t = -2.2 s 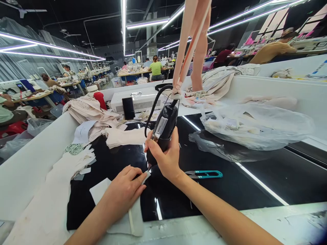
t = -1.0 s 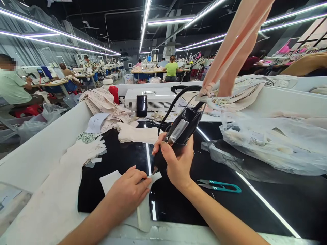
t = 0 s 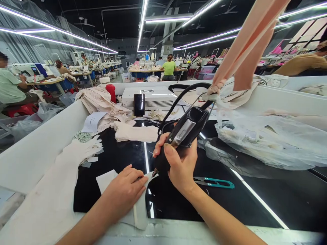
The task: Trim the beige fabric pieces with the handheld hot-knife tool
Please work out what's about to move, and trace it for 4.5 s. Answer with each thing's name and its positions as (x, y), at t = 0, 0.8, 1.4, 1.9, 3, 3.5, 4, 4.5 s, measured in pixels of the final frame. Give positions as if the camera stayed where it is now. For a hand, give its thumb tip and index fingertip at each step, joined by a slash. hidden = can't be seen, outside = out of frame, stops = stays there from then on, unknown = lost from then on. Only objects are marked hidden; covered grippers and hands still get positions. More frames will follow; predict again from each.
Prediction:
black handheld hot-knife tool: (184, 135) (189, 136) (191, 142) (194, 150) (178, 137) (172, 134) (169, 138) (170, 138)
beige fabric piece: (129, 201) (129, 201) (129, 190) (130, 179) (130, 180) (129, 180) (129, 181) (130, 184)
left hand: (143, 184)/(149, 180) (143, 183)/(148, 180) (125, 188)/(141, 183) (125, 183)/(140, 180) (146, 213)/(146, 184) (147, 211)/(146, 184) (142, 214)/(145, 188) (139, 211)/(142, 189)
right hand: (161, 140)/(174, 137) (164, 142)/(177, 139) (164, 147)/(180, 142) (162, 158)/(181, 146) (155, 144)/(169, 138) (150, 142)/(162, 137) (145, 144)/(160, 139) (147, 146)/(161, 140)

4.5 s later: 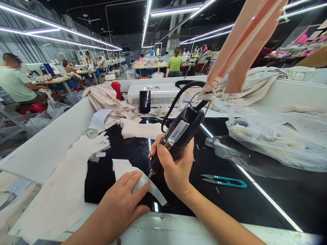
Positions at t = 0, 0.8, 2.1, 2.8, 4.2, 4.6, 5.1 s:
black handheld hot-knife tool: (180, 134) (171, 128) (208, 147) (213, 147) (193, 140) (183, 136) (197, 146)
beige fabric piece: (137, 180) (139, 181) (136, 179) (136, 177) (137, 179) (138, 178) (146, 203)
left hand: (146, 206)/(149, 185) (145, 206)/(149, 185) (151, 193)/(161, 198) (151, 192)/(157, 187) (145, 190)/(158, 186) (145, 191)/(158, 187) (148, 201)/(152, 190)
right hand: (155, 142)/(170, 137) (148, 138)/(162, 132) (175, 153)/(194, 149) (178, 155)/(195, 146) (166, 144)/(179, 139) (159, 142)/(172, 136) (169, 154)/(183, 142)

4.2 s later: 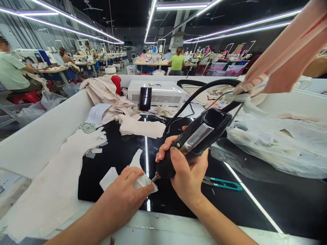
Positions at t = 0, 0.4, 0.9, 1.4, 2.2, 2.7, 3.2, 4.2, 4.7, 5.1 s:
black handheld hot-knife tool: (197, 142) (188, 137) (202, 148) (197, 149) (193, 151) (194, 151) (193, 150) (185, 142) (180, 137) (175, 135)
beige fabric piece: (134, 177) (134, 176) (141, 202) (138, 204) (131, 201) (131, 201) (132, 203) (132, 198) (134, 200) (135, 200)
left hand: (141, 188)/(155, 185) (141, 189)/(154, 186) (143, 200)/(148, 189) (137, 193)/(145, 185) (129, 175)/(138, 175) (129, 181)/(140, 178) (134, 200)/(144, 186) (135, 202)/(146, 186) (137, 205)/(147, 186) (139, 206)/(148, 186)
right hand: (168, 144)/(181, 139) (160, 141)/(174, 136) (172, 155)/(186, 143) (168, 156)/(186, 148) (166, 159)/(184, 150) (165, 158)/(182, 151) (164, 158)/(181, 150) (158, 149)/(173, 141) (155, 143)/(170, 136) (152, 140)/(167, 134)

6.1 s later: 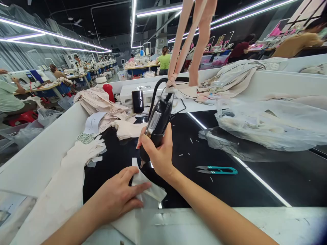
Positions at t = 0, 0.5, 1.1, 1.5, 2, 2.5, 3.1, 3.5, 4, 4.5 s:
black handheld hot-knife tool: (158, 127) (213, 117) (302, 131) stops
teal thread snips: (218, 170) (218, 170) (210, 170) (222, 176) (184, 162) (196, 184) (168, 173) (217, 236) outside outside
beige fabric piece: (138, 202) (140, 206) (133, 203) (130, 216) outside outside outside outside outside outside
left hand: (142, 201)/(150, 184) (148, 181)/(149, 182) (142, 178)/(138, 180) (150, 190)/(141, 190) (148, 233)/(142, 217) (145, 242)/(139, 234) outside/(156, 228) outside outside outside
right hand: (140, 133)/(151, 127) (177, 132)/(178, 118) (219, 173)/(215, 174) (231, 181)/(220, 179) (188, 165)/(178, 164) (196, 190)/(183, 188) (167, 179)/(156, 175) outside/(187, 216) outside outside

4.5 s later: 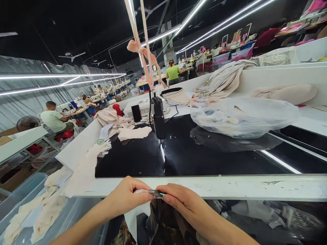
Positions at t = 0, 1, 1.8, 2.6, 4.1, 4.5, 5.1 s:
teal thread snips: (160, 194) (146, 181) (137, 177) (139, 171) (198, 159) (213, 157) hidden
beige fabric piece: (136, 213) (136, 203) (134, 201) (138, 200) hidden (134, 168) (134, 126)
left hand: (154, 195)/(154, 204) (147, 189)/(147, 199) (144, 188)/(143, 198) (147, 192)/(143, 204) unknown
right hand: (160, 192)/(153, 198) (151, 185)/(148, 194) (146, 183)/(143, 190) (150, 179)/(146, 183) (202, 173)/(195, 163) unknown

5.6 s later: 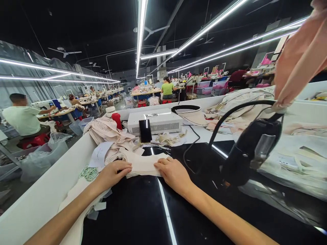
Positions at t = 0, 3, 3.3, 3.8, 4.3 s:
beige fabric piece: hidden (117, 235) (117, 235) (127, 230) outside
left hand: (129, 168)/(133, 170) (139, 244)/outside outside (120, 220)/(120, 228) (76, 194)/(76, 195)
right hand: (162, 167)/(155, 168) outside outside outside outside

